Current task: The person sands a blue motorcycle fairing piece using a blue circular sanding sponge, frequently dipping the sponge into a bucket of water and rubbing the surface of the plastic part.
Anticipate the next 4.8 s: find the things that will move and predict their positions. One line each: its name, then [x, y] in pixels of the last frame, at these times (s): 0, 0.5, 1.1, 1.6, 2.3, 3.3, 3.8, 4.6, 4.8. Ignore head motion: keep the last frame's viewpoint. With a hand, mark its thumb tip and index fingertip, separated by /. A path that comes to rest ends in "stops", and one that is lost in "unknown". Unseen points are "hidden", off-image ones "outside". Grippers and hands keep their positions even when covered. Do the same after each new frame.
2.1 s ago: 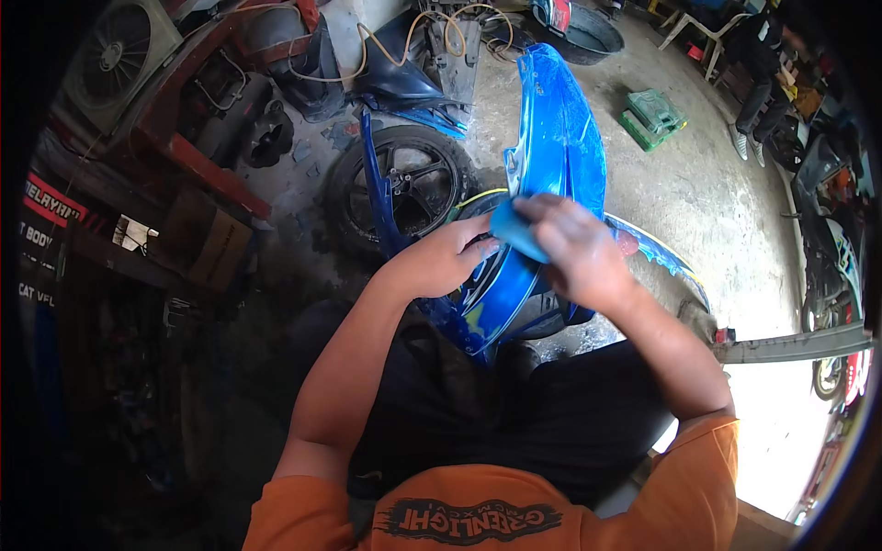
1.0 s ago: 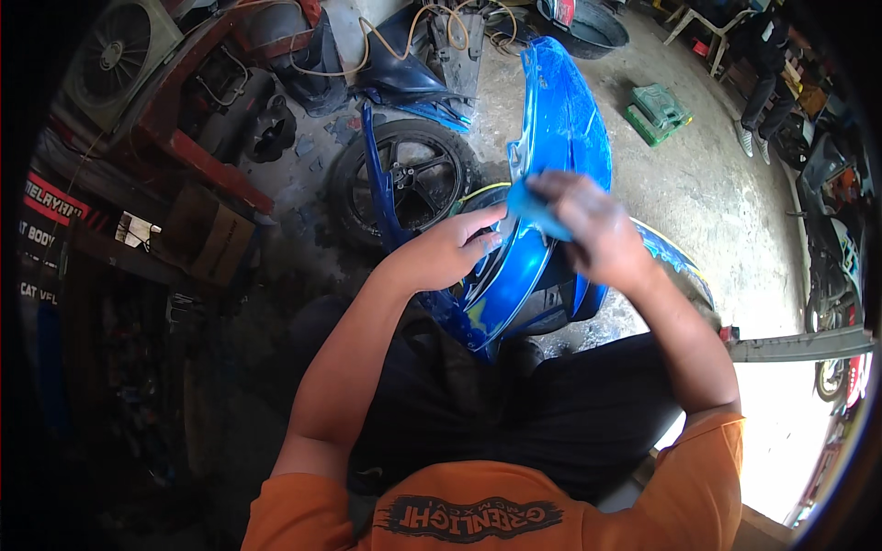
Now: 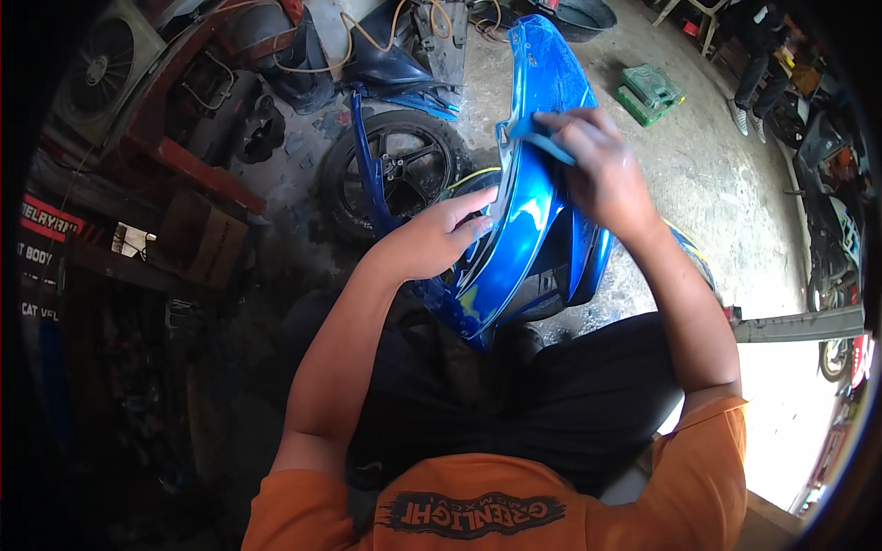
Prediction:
round light blue sanding sponge: [542, 142] [559, 128] [557, 131] [535, 163] [530, 176] [561, 162] [561, 202] [569, 191] [540, 230]
large glossy blue motorcycle fairing: [536, 179] [540, 178] [541, 180] [537, 180] [535, 180] [542, 160] [555, 163] stops
left hand: [485, 220]/[487, 188] [489, 224]/[492, 192] [489, 222]/[489, 188] [484, 220]/[487, 185] [486, 207]/[485, 175] [491, 171]/[499, 143] [506, 164]/[513, 136] stops
right hand: [565, 162]/[545, 133] [574, 145]/[562, 122] [573, 153]/[556, 127] [568, 181]/[534, 155] [559, 193]/[532, 166] [583, 182]/[560, 147] [583, 220]/[551, 189] [587, 213]/[564, 180] [573, 242]/[540, 222]

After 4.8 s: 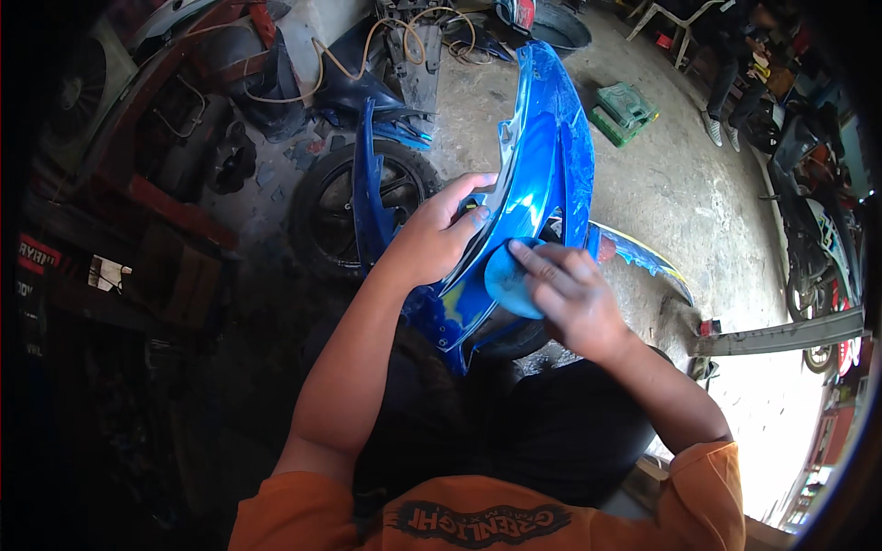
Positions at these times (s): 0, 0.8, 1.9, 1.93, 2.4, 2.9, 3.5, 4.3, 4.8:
round light blue sanding sponge: [517, 280] [520, 261] [551, 218] [553, 221] [533, 245] [511, 266] [526, 258] [513, 265] [521, 255]
left hand: [484, 210]/[492, 176] [484, 213]/[493, 182] [489, 218]/[499, 190] [488, 218]/[499, 189] [483, 221]/[494, 190] [478, 222]/[490, 190] [482, 230]/[492, 199] [479, 236]/[488, 203] [480, 231]/[492, 196]
right hand: [551, 288]/[518, 273] [544, 270]/[540, 259] [556, 266]/[555, 237] [552, 272]/[548, 247] [548, 267]/[549, 252] [549, 274]/[517, 252] [549, 263]/[532, 236] [543, 270]/[516, 247] [537, 273]/[512, 248]

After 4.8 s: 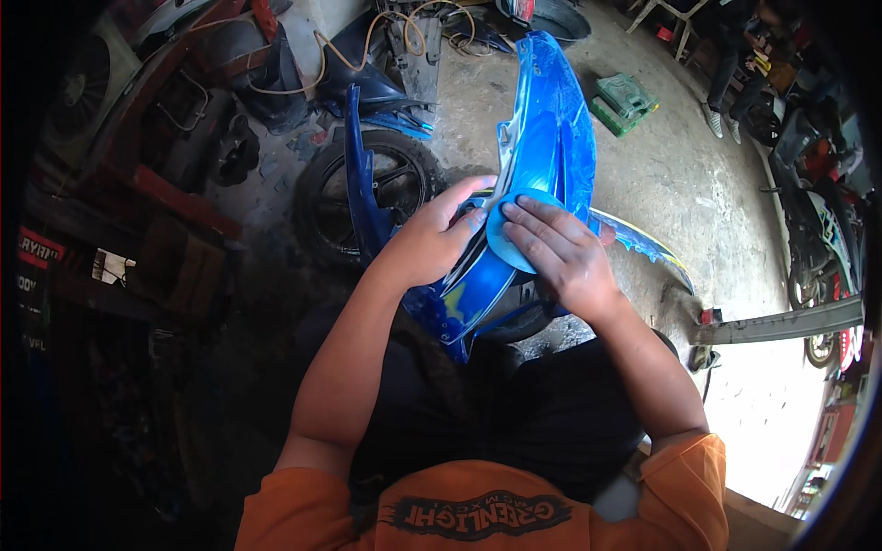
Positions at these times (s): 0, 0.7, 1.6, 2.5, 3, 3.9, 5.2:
round light blue sanding sponge: [521, 231] [565, 197] [515, 248] [534, 221] [506, 267] [540, 229] [534, 232]
left hand: [482, 209]/[492, 176] [484, 218]/[494, 190] [482, 215]/[491, 183] [482, 222]/[491, 185] [481, 220]/[491, 185] [480, 217]/[492, 185] [479, 225]/[491, 196]
right hand: [537, 249]/[512, 224] [577, 214]/[558, 183] [538, 266]/[505, 245] [561, 235]/[539, 209] [533, 275]/[508, 260] [546, 242]/[531, 221] [544, 243]/[531, 223]

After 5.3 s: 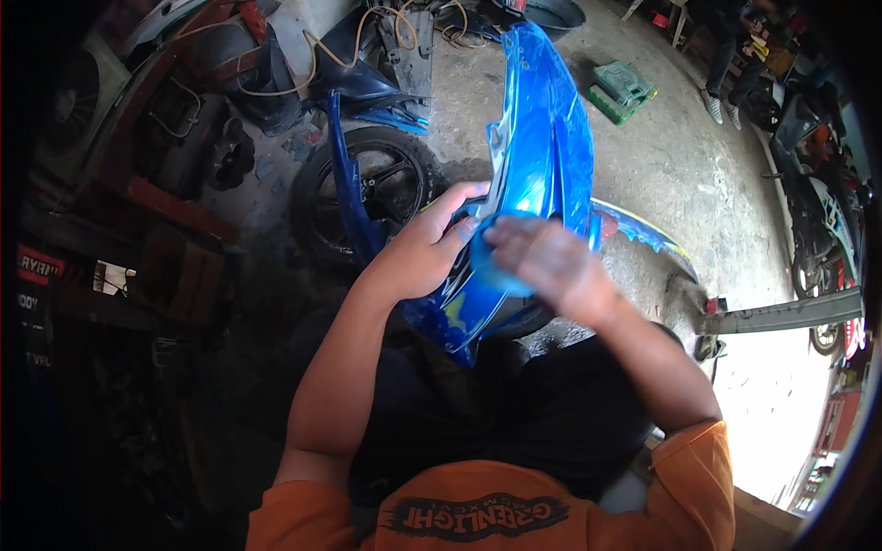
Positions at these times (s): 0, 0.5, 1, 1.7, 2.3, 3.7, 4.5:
round light blue sanding sponge: [503, 256] [514, 262] [556, 208] [505, 258] [511, 244] [511, 236] [505, 252]
right hand: [525, 265]/[505, 253] [528, 271]/[512, 260] [565, 224]/[554, 203] [532, 267]/[504, 253] [532, 259]/[511, 241] [536, 251]/[508, 230] [531, 265]/[511, 236]

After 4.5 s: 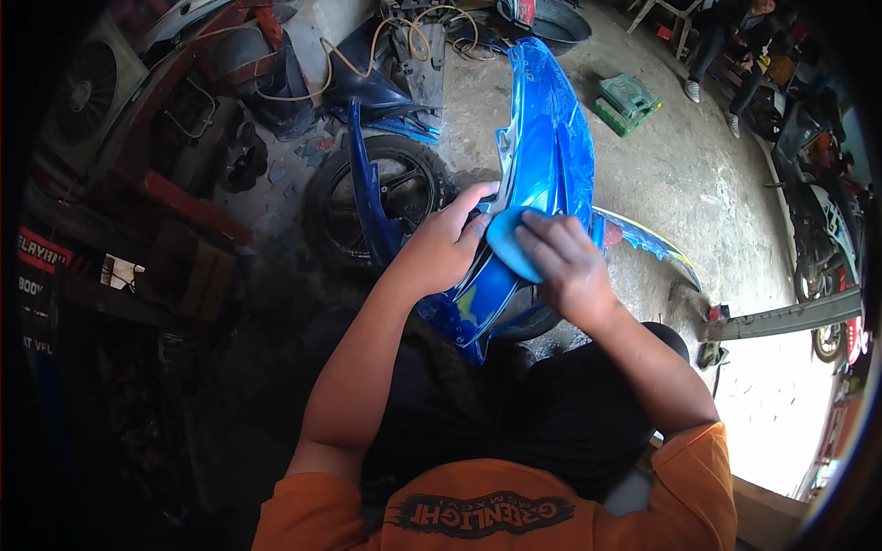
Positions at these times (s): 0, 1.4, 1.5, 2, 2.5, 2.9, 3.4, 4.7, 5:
round light blue sanding sponge: [517, 245] [527, 241] [511, 255] [522, 253] [536, 237] [507, 275] [514, 273] [511, 282] [540, 241]
right hand: [541, 258]/[523, 229] [553, 259]/[537, 228] [546, 263]/[525, 236] [548, 271]/[526, 250] [554, 267]/[531, 237] [542, 293]/[519, 269] [534, 288]/[522, 267] [547, 274]/[534, 258] [558, 251]/[555, 237]

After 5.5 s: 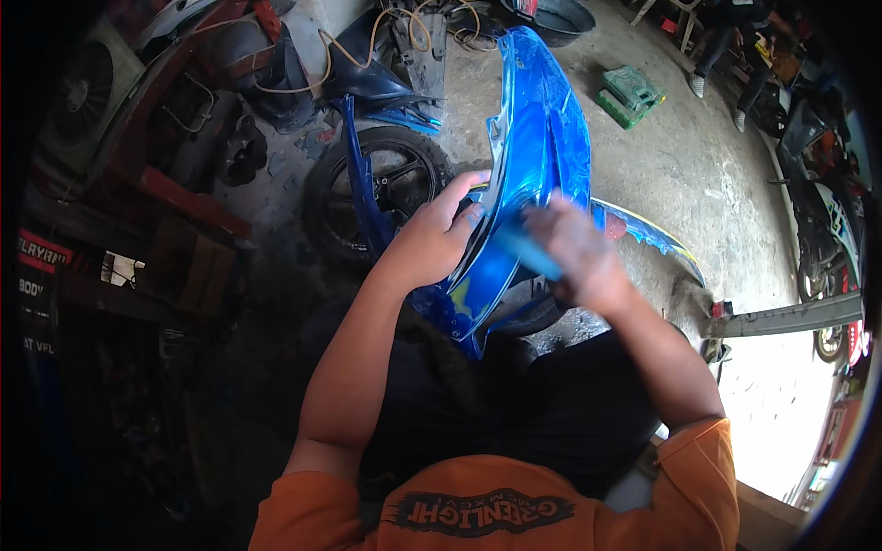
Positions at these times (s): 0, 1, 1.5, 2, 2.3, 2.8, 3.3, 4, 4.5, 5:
round light blue sanding sponge: [528, 248] [514, 282] [535, 249] [544, 230] [547, 227] [535, 238] [503, 270] [539, 224] [540, 220] [525, 242]
right hand: [544, 262]/[534, 243] [541, 295]/[524, 277] [553, 258]/[550, 237] [558, 259]/[554, 233] [556, 264]/[547, 223] [554, 266]/[544, 226] [533, 300]/[512, 274] [552, 265]/[528, 228] [555, 249]/[545, 214] [545, 261]/[524, 232]

